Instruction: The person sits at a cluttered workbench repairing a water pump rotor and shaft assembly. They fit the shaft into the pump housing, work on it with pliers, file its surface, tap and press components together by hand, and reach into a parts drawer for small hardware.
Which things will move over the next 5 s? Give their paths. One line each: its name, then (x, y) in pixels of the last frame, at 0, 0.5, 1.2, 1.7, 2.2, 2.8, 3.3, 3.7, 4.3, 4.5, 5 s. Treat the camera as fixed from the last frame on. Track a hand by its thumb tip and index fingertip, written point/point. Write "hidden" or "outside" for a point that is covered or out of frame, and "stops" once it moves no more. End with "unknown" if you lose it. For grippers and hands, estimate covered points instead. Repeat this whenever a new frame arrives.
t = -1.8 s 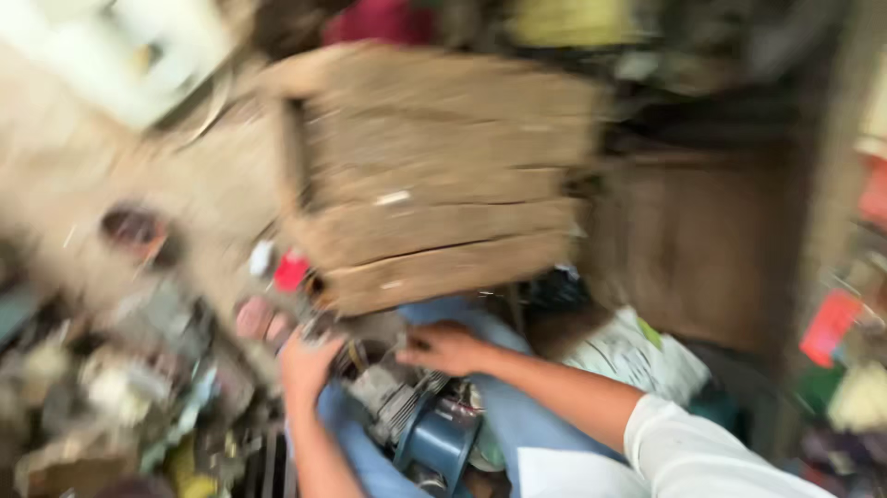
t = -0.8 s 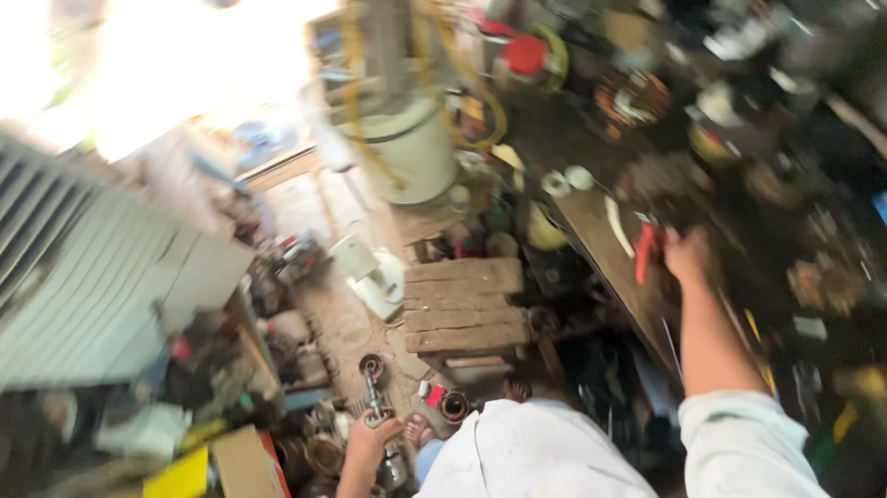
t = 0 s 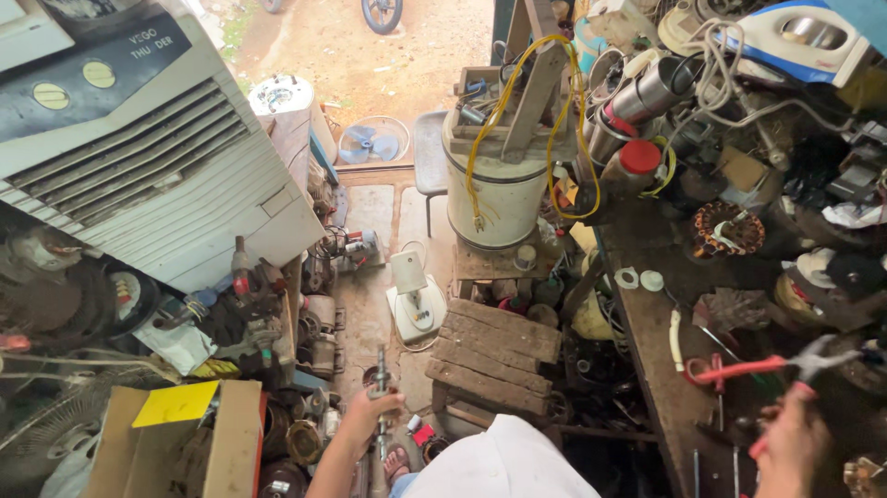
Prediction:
metal rotor and shaft assembly: (381, 401) (373, 367) (397, 383) (388, 386) (390, 395) (402, 376) (415, 388) (402, 391) stops
large red-handled pliers: (786, 376) (622, 423) (434, 442) (429, 424) (424, 407) (444, 401) (450, 397) (475, 448) (467, 418) (496, 493) (444, 417)
left hand: (401, 398)/(396, 395) (386, 390)/(387, 363) (400, 402)/(388, 377) (394, 413)/(397, 388) (397, 428)/(398, 410) (416, 395)/(418, 384) (430, 414)/(428, 392) (416, 411)/(420, 390) (411, 410)/(421, 382) (424, 417)/(424, 395) (415, 423)/(418, 400)
right hand: (805, 381)/(784, 389) (670, 435)/(639, 433) (434, 433)/(442, 428) (434, 429)/(439, 425) (457, 435)/(459, 437) (466, 437)/(461, 416) (461, 431)/(467, 434) (468, 429)/(465, 428) (469, 455)/(476, 442) (471, 461)/(481, 460) (458, 452)/(471, 448)

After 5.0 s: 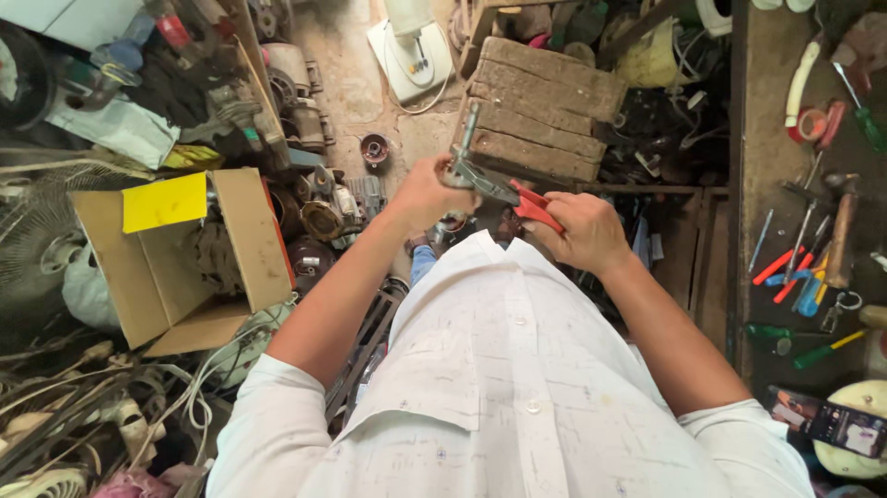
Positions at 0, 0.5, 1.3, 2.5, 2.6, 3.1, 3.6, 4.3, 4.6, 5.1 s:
metal rotor and shaft assembly: (456, 170) (456, 181) (477, 174) (508, 118) (510, 120) (495, 152) (506, 138) (511, 147) (503, 153) (495, 181)
large red-handled pliers: (516, 198) (596, 154) (567, 140) stops
left hand: (473, 204)/(472, 177) (477, 210)/(475, 174) (477, 179)/(471, 145) (515, 130)/(501, 90) (507, 136)/(502, 102) (499, 194)/(503, 152) (501, 160)/(495, 123) (497, 165)/(493, 134) (497, 188)/(488, 146) (488, 221)/(500, 185)
right hand: (533, 234)/(547, 229) (573, 184)/(577, 190) (457, 167)/(503, 173) (506, 92)/(523, 120) (493, 105)/(520, 126) (476, 147)/(495, 146) (509, 121)/(516, 135) (513, 132)/(516, 146) (508, 140)/(510, 145) (477, 176)/(478, 173)

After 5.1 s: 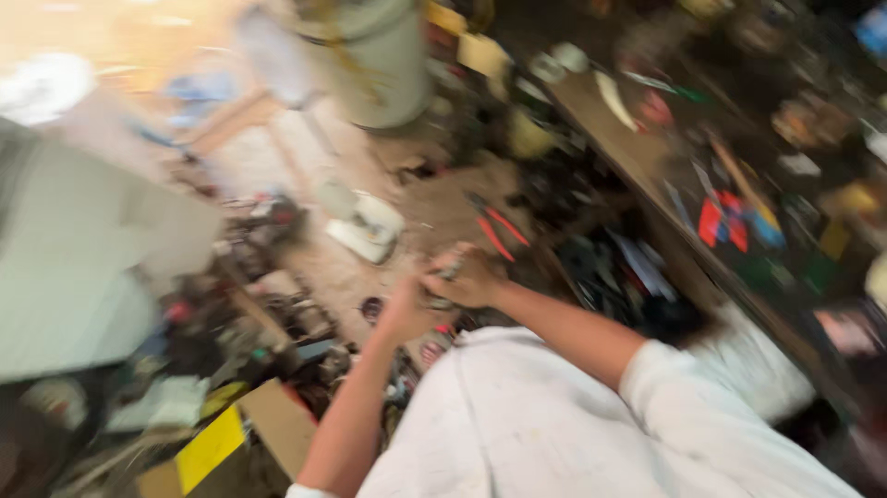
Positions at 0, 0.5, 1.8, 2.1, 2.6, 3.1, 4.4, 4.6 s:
metal rotor and shaft assembly: (442, 281) (463, 291) (484, 286) (433, 332) (418, 361) (414, 354) (419, 333) (417, 330)
wooden-handled hammer: (733, 172) (733, 172) (733, 172) (694, 137) (752, 153) hidden (794, 147) (794, 147)
orange and blue screwdriver: (732, 217) (732, 217) (732, 217) (732, 217) (732, 217) (732, 217) (740, 228) (756, 222)
left hand: (454, 313)/(448, 281) (464, 304)/(453, 287) (502, 303)/(489, 277) (423, 312)/(438, 316) (394, 347)/(417, 344) (391, 331)/(416, 336) (410, 310)/(426, 322) (436, 334)/(429, 323)
right hand: (425, 286)/(429, 282) (460, 274)/(475, 291) (537, 242)/(554, 239) (670, 139)/(692, 141) (762, 175)/(783, 154) (749, 187)/(757, 177) (740, 236)/(757, 242) (741, 224)/(756, 226)

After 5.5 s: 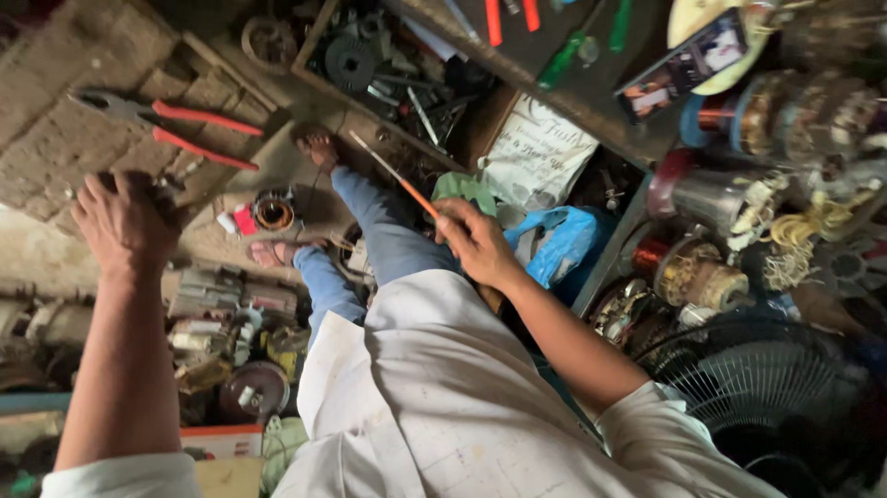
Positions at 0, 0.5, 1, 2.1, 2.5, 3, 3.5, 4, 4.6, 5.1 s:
metal rotor and shaft assembly: (155, 194) (178, 178) (159, 176) (157, 175) (156, 175) (149, 170) stops
orange and blue screwdriver: (420, 198) (322, 189) (253, 168) (230, 145) (236, 151) (246, 154) (245, 158) (221, 140) (247, 146) (241, 149)
left hand: (195, 197)/(144, 176) (201, 193)/(152, 158) (189, 185)/(134, 159) (185, 186)/(136, 158) (187, 186)/(140, 164) (183, 184)/(137, 161) (177, 177)/(134, 155) (177, 179)/(140, 158) (170, 173)/(131, 151) (172, 178)/(139, 160)
right hand: (441, 220)/(433, 209) (349, 202)/(336, 184) (285, 174)/(261, 158) (271, 134)/(241, 135) (268, 143)/(245, 138) (281, 148)/(253, 143) (280, 156)/(259, 149) (268, 131)/(241, 128) (279, 141)/(253, 135) (276, 147)/(252, 139)

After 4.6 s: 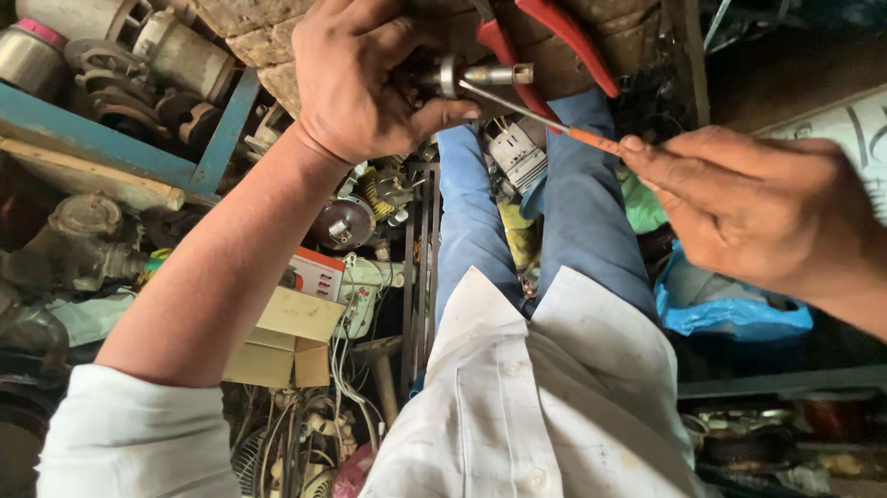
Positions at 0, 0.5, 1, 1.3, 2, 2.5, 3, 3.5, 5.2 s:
metal rotor and shaft assembly: (438, 77) (437, 72) (436, 90) (437, 91) (430, 81) (418, 67) (391, 65) (363, 29) (390, 6)
orange and blue screwdriver: (593, 140) (562, 141) (581, 137) (575, 160) (573, 192) hidden hidden hidden outside
left hand: (466, 117)/(428, 43) (462, 119)/(425, 53) (464, 127)/(434, 55) (466, 125)/(442, 56) (455, 129)/(429, 57) (448, 113)/(419, 38) (418, 105)/(390, 38) (391, 80)/(371, 21) (424, 31)/outside
right hand: (650, 180)/(627, 151) (633, 172)/(613, 147) (666, 181)/(629, 145) (648, 192)/(618, 169) (631, 223)/(631, 202) outside (674, 224)/(687, 214) (560, 237)/(570, 224) unknown

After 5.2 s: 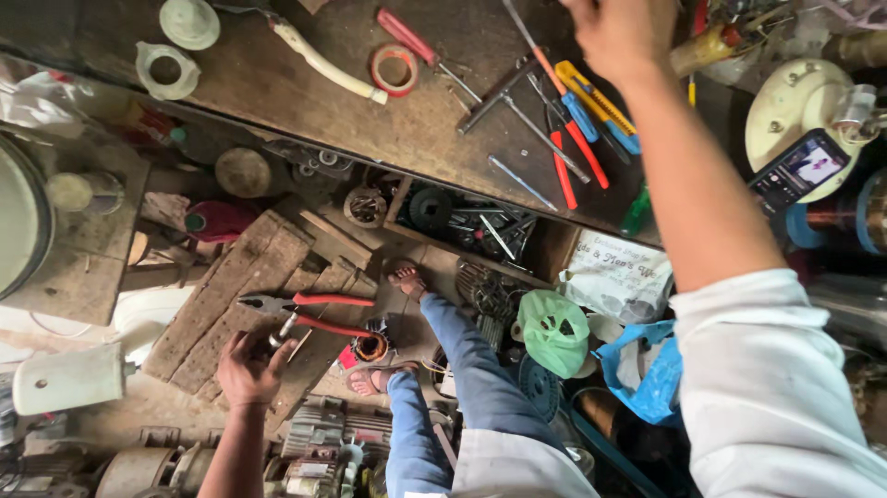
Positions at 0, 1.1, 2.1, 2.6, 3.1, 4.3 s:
metal rotor and shaft assembly: (273, 343) (245, 361) (257, 392) (259, 381) (273, 367) hidden
dark round plastic disc: (430, 209) (430, 209) (439, 210) (450, 208) (426, 207) hidden
left hand: (294, 342)/(272, 330) (267, 363)/(245, 357) (289, 401)/(264, 381) (286, 384)/(260, 365) (298, 369)/(273, 346) (386, 357)/(367, 348)

